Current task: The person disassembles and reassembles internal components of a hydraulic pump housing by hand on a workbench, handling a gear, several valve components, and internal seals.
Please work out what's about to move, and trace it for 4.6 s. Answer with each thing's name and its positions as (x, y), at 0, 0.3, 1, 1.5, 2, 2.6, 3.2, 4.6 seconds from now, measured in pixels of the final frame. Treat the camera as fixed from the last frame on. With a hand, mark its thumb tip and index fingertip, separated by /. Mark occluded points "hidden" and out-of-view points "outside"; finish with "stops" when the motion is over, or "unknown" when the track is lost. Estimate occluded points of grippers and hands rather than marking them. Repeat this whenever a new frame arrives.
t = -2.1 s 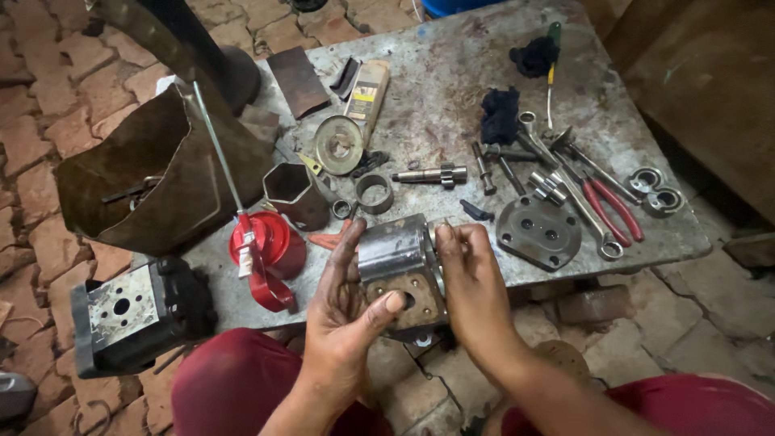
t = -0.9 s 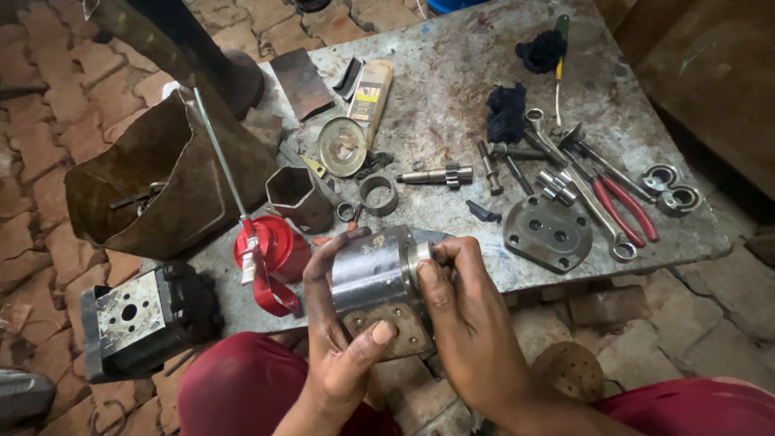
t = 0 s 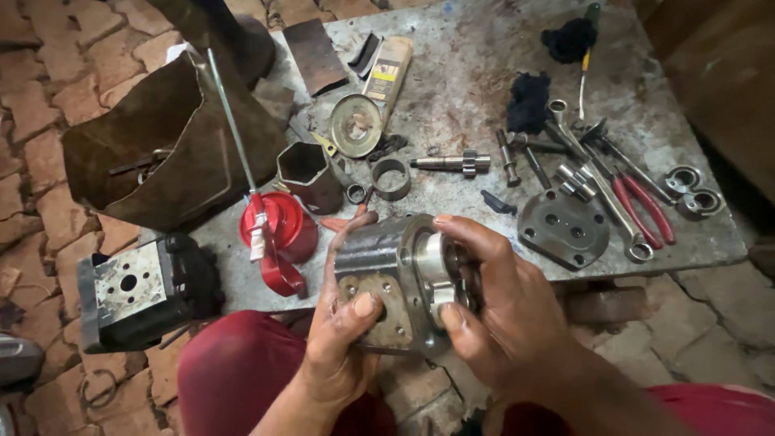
metal hydraulic pump housing: (387, 283) (385, 283) (384, 285) (384, 284) (381, 285) (380, 288) (379, 289) (367, 290)
figure-eight silver bushing block: (441, 276) (435, 277) (415, 284) stops
left hand: (363, 303)/(367, 218) (354, 299)/(366, 217) (335, 273)/(386, 253) (338, 269)/(382, 253) (335, 269)/(383, 254) (334, 271)/(382, 249) (335, 275)/(379, 241) (326, 287)/(360, 226)
right hand: (449, 305)/(453, 221) (442, 334)/(459, 240) (411, 347)/(434, 300) (421, 343)/(431, 308) (419, 343)/(425, 310) (424, 347)/(422, 313) (427, 349)/(424, 312) (412, 347)/(425, 324)

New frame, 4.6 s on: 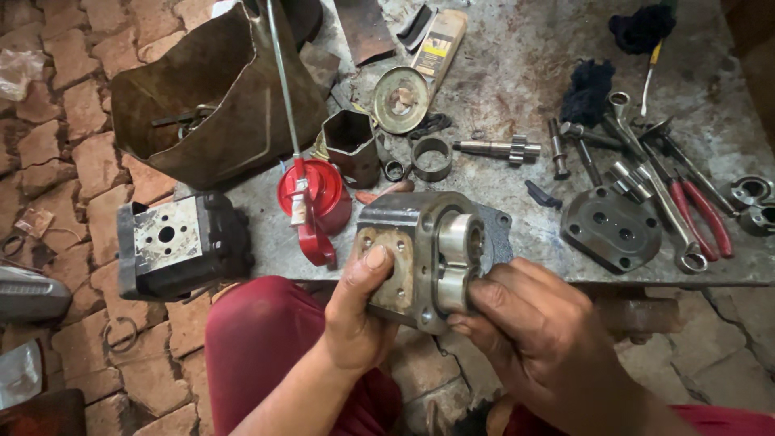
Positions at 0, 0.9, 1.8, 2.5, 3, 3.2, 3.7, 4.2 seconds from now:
metal hydraulic pump housing: (409, 260) (402, 261) (412, 263) (433, 274) (417, 261) (418, 247) (482, 246) (484, 257)
figure-eight silver bushing block: (459, 264) (451, 266) (465, 267) (490, 266) (447, 258) (453, 245) (482, 254) (482, 279)
left hand: (371, 252)/(405, 195) (366, 257)/(403, 209) (369, 268)/(397, 186) (415, 321)/(398, 200) (346, 248)/(392, 186) (353, 246)/(392, 174) (446, 277)/(424, 188) (467, 297)/(440, 198)
right hand: (452, 322)/(467, 300) (444, 323)/(465, 298) (455, 315)/(482, 223) (485, 277)/(500, 229) (511, 238)/(505, 185) (468, 300)/(448, 223) (509, 305)/(519, 183) (497, 323)/(513, 205)

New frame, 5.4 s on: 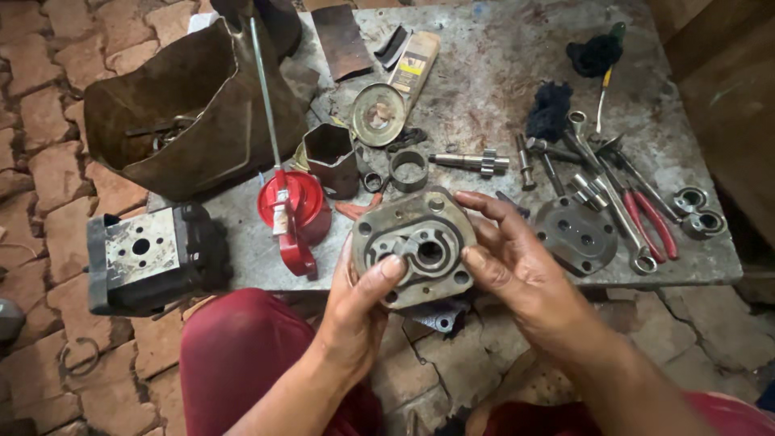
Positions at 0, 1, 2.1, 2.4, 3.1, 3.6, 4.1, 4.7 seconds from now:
metal hydraulic pump housing: (414, 248) (435, 249) (441, 247) (438, 246) (446, 251) (416, 249) (409, 242) (385, 229)
figure-eight silver bushing block: (412, 252) (442, 276) (443, 241) (438, 235) (447, 232) (403, 230) (394, 224) (375, 209)
long-stemmed steel engine valve: (639, 182) (639, 182) (639, 182) (639, 182) (639, 182) (646, 151) (684, 117) (548, 312)
left hand: (394, 263)/(407, 211) (444, 301)/(408, 220) (415, 252)/(415, 222) (413, 245)/(420, 225) (406, 246)/(425, 221) (373, 239)/(412, 219) (355, 234)/(399, 205) (341, 228)/(384, 206)
right hand: (467, 256)/(457, 197) (469, 299)/(464, 195) (470, 254)/(463, 204) (465, 245)/(456, 202) (478, 239)/(463, 208) (624, 149)/(640, 134) (674, 134)/(695, 128) (550, 271)/(534, 230)

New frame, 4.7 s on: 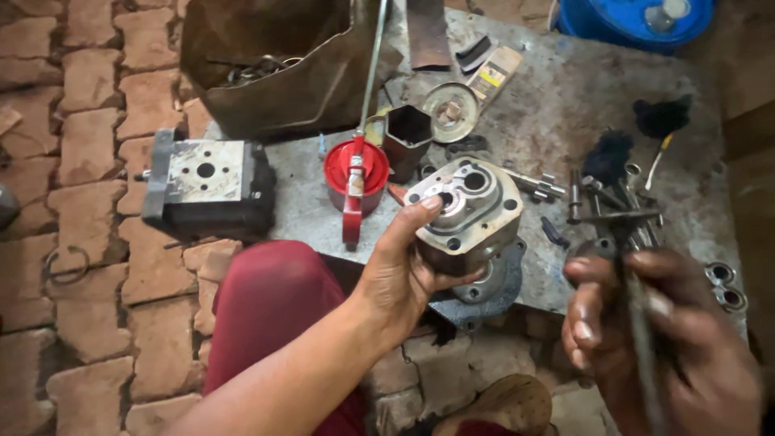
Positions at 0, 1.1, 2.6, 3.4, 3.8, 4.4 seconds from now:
metal hydraulic pump housing: (463, 216) (483, 237) (502, 244) (496, 257) (501, 254) (504, 252)
figure-eight silver bushing block: (459, 194) (490, 217) (516, 237) (510, 259) stops
long-stemmed steel engine valve: (638, 327) (533, 350) (621, 355) (700, 336) (621, 323) (605, 325)
left hand: (429, 203)/(459, 194) (454, 223)/(463, 216) (477, 241)/(469, 212) (505, 271)/(476, 204) (476, 238)/(472, 207) (478, 241)/(470, 205)
right hand: (647, 290)/(643, 249) (498, 330)/(503, 314) (530, 275)/(532, 273) (597, 272)/(584, 276) (543, 272)/(541, 274) (551, 286)/(539, 274)

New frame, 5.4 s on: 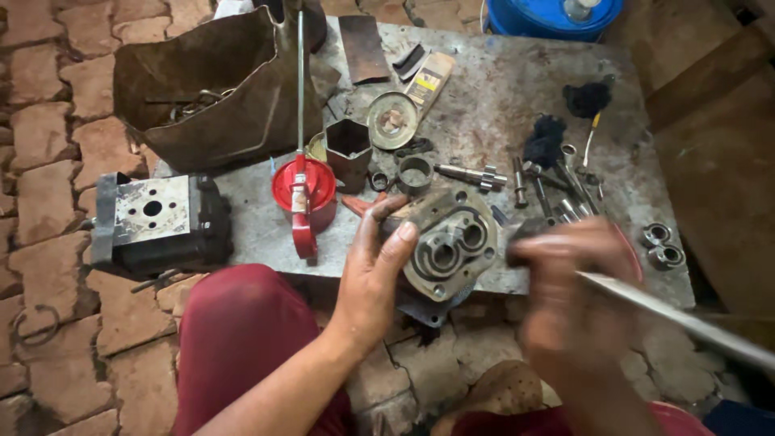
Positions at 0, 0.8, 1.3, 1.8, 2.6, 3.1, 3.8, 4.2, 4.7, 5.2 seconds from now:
metal hydraulic pump housing: (442, 245) (443, 246) (445, 244) (441, 243) (444, 244) (440, 244) (442, 240) (434, 231) (438, 241) (437, 241)
figure-eight silver bushing block: (457, 246) (449, 241) (452, 237) (450, 242) (453, 237) (445, 242) (452, 235) (444, 221) (448, 235) (441, 236)
long-stemmed steel engine valve: (642, 300) (665, 256) (658, 250) (600, 245) (640, 283) (507, 242) (660, 239) (555, 238) (631, 263) (675, 233)
left hand: (403, 230)/(402, 201) (407, 230)/(411, 200) (433, 238)/(416, 207) (440, 251)/(409, 199) (402, 217)/(411, 203) (411, 220)/(422, 205) (433, 232)/(414, 197) (405, 212)/(406, 195) (400, 219)/(405, 204) (425, 234)/(406, 200)
right hand: (534, 240)/(518, 247) (583, 217)/(557, 228) (550, 214)/(524, 223) (529, 216)/(520, 220) (584, 254)/(568, 259) (472, 225)/(474, 234) (581, 214)/(551, 225) (526, 229)/(508, 237) (525, 231)/(497, 241) (627, 206)/(580, 225)

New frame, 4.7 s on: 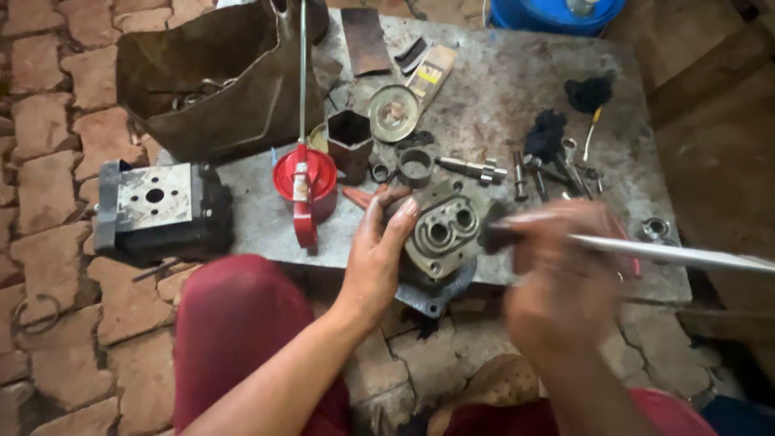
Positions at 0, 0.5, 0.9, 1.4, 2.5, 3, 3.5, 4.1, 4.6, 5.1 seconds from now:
metal hydraulic pump housing: (441, 233) (440, 232) (441, 233) (445, 230) (449, 243) (452, 239) (411, 215) (377, 196) (408, 214) (448, 232)
figure-eight silver bushing block: (451, 226) (444, 227) (452, 226) (451, 222) (450, 240) (458, 237) (417, 211) (382, 194) (409, 211) (437, 216)
long-stemmed steel engine valve: (630, 248) (680, 216) (547, 205) (618, 248) (638, 222) (667, 242) (773, 155) (657, 164) (660, 153) (651, 154)
left hand: (404, 209)/(408, 196) (429, 224)/(410, 192) (435, 229)/(417, 196) (406, 212)/(413, 195) (432, 241)/(427, 204) (441, 250)/(427, 195) (380, 206)/(394, 173) (355, 193)/(377, 155) (353, 191)/(381, 171) (398, 208)/(436, 190)
right hand: (527, 218)/(499, 229) (626, 193)/(581, 213) (496, 191)/(485, 209) (514, 225)/(493, 235) (581, 192)/(557, 191) (602, 224)/(589, 204) (758, 147)/(723, 149) (657, 147)/(643, 160) (661, 153)/(669, 155) (488, 290)/(482, 240)

